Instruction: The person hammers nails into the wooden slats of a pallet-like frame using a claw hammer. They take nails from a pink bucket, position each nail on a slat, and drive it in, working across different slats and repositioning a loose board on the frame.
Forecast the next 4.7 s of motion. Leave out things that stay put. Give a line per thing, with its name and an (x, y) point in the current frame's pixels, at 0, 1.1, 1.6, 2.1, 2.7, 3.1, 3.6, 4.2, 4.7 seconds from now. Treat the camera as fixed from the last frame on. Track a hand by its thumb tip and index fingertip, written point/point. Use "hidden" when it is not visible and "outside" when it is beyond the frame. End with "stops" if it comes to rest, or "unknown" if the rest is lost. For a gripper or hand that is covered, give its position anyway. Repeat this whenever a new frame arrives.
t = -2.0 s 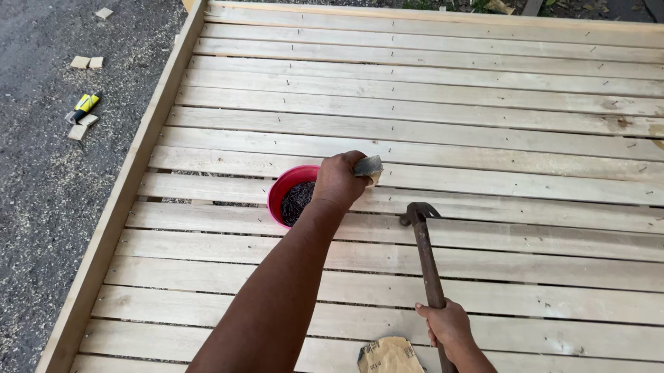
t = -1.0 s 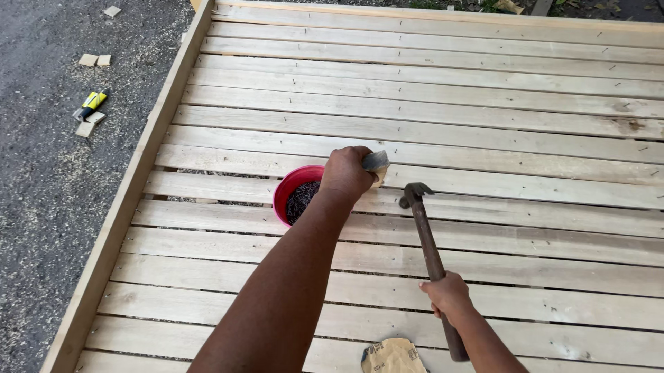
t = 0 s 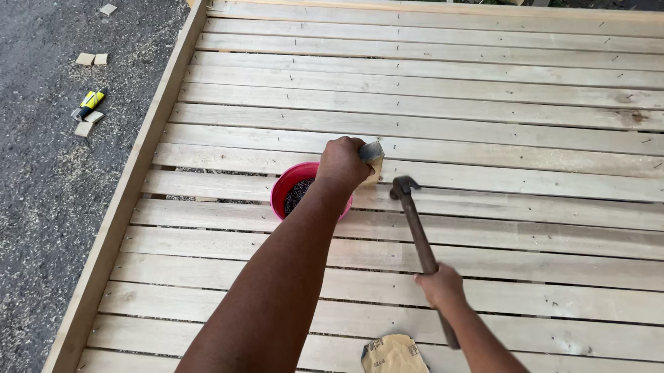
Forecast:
claw hammer with wooden handle: (424, 251) (426, 251) (425, 279) (429, 283) (388, 297) (324, 302) (292, 296) (288, 294) (309, 295)
short wooden board: (371, 164) (376, 167) (398, 213) (302, 214) (225, 223) (226, 223) stops
left hand: (370, 169)/(368, 150) (372, 174)/(371, 160) (394, 218)/(394, 202) (300, 218)/(301, 184) (224, 230)/(226, 201) (223, 228)/(213, 195) (238, 235)/(215, 180) (229, 236)/(202, 179) (229, 236)/(229, 202)
right hand: (412, 276)/(422, 274) (418, 278)/(425, 278) (417, 311)/(424, 315) (422, 315)/(428, 320) (375, 326)/(384, 336) (314, 342)/(326, 344) (279, 344)/(298, 345) (279, 341)/(298, 328) (294, 340)/(310, 330)

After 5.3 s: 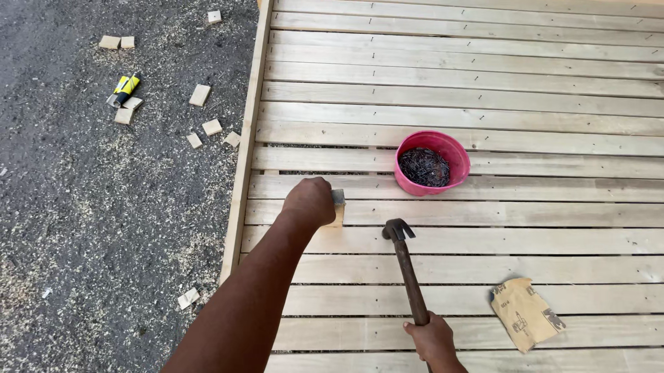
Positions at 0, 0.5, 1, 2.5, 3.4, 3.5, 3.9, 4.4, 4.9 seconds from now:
claw hammer with wooden handle: (412, 287) (412, 276) (405, 264) (421, 272) (416, 256) (404, 271) (417, 249) (404, 240) (408, 244)
short wooden board: (336, 208) (332, 202) (334, 202) (350, 201) stops
left hand: (324, 206)/(324, 201) (323, 198)/(322, 192) (324, 199)/(322, 187) (348, 201)/(339, 190) (346, 195)/(339, 185) stops
right hand: (405, 322)/(414, 322) (405, 308)/(415, 305) (393, 298)/(404, 304) (409, 292)/(418, 298) (397, 279)/(407, 282) (395, 287)/(403, 285) (398, 274)/(408, 273) (390, 267)/(399, 266) (396, 268)/(404, 271)

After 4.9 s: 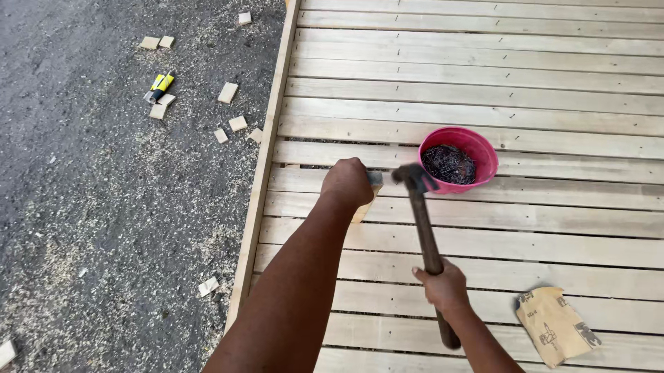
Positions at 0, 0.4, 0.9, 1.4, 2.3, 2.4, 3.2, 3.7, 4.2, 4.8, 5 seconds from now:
claw hammer with wooden handle: (428, 247) (427, 268) (425, 275) (426, 281) (426, 281) (426, 281) (425, 279) (431, 239) (435, 241) (434, 249) (444, 241)
short wooden board: (370, 194) (369, 195) (358, 198) (396, 200) (357, 167) (358, 166) (357, 176) (371, 174) stops
left hand: (367, 190)/(361, 182) (363, 191)/(359, 180) (350, 201)/(349, 183) (388, 198)/(386, 193) (353, 173)/(351, 147) (353, 173)/(352, 147) (350, 172)/(353, 158) (361, 179)/(358, 156) (366, 177)/(357, 161) stops
right hand: (414, 271)/(423, 274) (419, 294)/(424, 294) (418, 300)/(423, 302) (420, 307)/(425, 309) (418, 307)/(426, 310) (418, 306)/(427, 310) (416, 304)/(425, 308) (409, 272)/(423, 280) (413, 278)/(426, 285) (417, 284)/(432, 292) (424, 272)/(438, 280)

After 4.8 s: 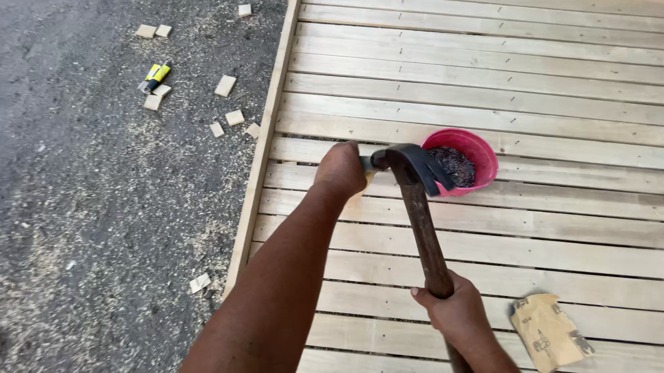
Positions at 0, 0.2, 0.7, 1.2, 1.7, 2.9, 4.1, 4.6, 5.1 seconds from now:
claw hammer with wooden handle: (431, 252) (440, 244) (455, 245) (432, 257) (427, 263) (427, 265) (415, 250) (422, 251) (429, 268)
short wooden board: (366, 175) (366, 175) (366, 176) (370, 172) (365, 171) (370, 172) (356, 176) stops
left hand: (366, 174)/(355, 160) (366, 174)/(355, 158) (361, 174)/(359, 166) (367, 173)/(361, 166) (362, 168)/(358, 158) (362, 176)/(357, 154) (351, 173)/(329, 127) (350, 172)/(347, 144) (348, 177)/(348, 157)
right hand: (412, 287)/(427, 295) (419, 274)/(433, 283) (439, 263)/(451, 269) (417, 276)/(429, 282) (411, 285)/(421, 287) (410, 286)/(418, 294) (401, 281)/(414, 286) (407, 283)/(419, 279) (416, 291)/(425, 293)

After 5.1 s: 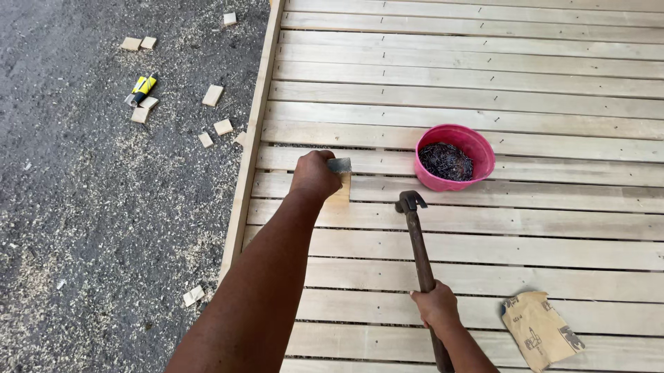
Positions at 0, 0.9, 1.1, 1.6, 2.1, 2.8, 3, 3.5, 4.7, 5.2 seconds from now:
claw hammer with wooden handle: (423, 269) (426, 219) (416, 230) (413, 224) (419, 210) (409, 244) (410, 247) (405, 270) stops
short wooden board: (340, 180) (342, 179) (343, 179) (342, 180) (341, 180) (340, 180) (340, 181) (373, 190) (346, 188) (321, 125)
left hand: (337, 182)/(336, 163) (338, 182)/(335, 161) (339, 183)/(335, 161) (339, 183)/(335, 163) (339, 185)/(335, 163) (338, 185)/(334, 164) (336, 187)/(332, 165) (380, 192)/(381, 181) (352, 197)/(348, 179) (327, 135)/(307, 104)
right hand: (411, 293)/(420, 295) (407, 246)/(417, 254) (400, 250)/(410, 254) (396, 246)/(406, 252) (399, 245)/(409, 251) (403, 266)/(409, 266) (402, 273)/(407, 277) (402, 296)/(405, 296) (404, 288)/(416, 289) (404, 283)/(414, 285)

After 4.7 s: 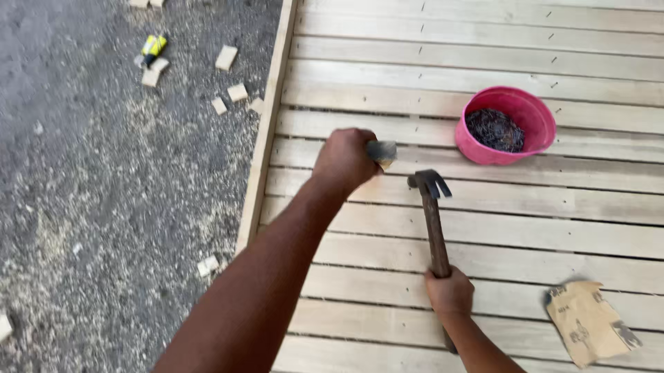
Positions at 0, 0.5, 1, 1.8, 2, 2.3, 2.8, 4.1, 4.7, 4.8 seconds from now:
claw hammer with wooden handle: (438, 249) (436, 247) (438, 243) (415, 240) (405, 234) (402, 231) (398, 227) stops
short wooden board: (380, 157) (353, 83) (345, 188) (336, 246) stops
left hand: (379, 170)/(375, 150) (356, 97)/(334, 61) (333, 195)/(344, 168) (344, 293)/(355, 252) (343, 303)/(355, 252) (354, 290)/(364, 240) (372, 274)/(378, 230) (337, 295)/(311, 254) (323, 303)/(295, 274) (322, 305)/(294, 274)
right hand: (426, 269)/(438, 271) (425, 264)/(435, 266) (428, 256)/(439, 258) (415, 242)/(439, 238) (401, 221)/(427, 203) (365, 203)/(389, 172) (381, 195)/(402, 176) (343, 172)/(368, 152) (353, 165)/(368, 144) (368, 160)/(374, 128)

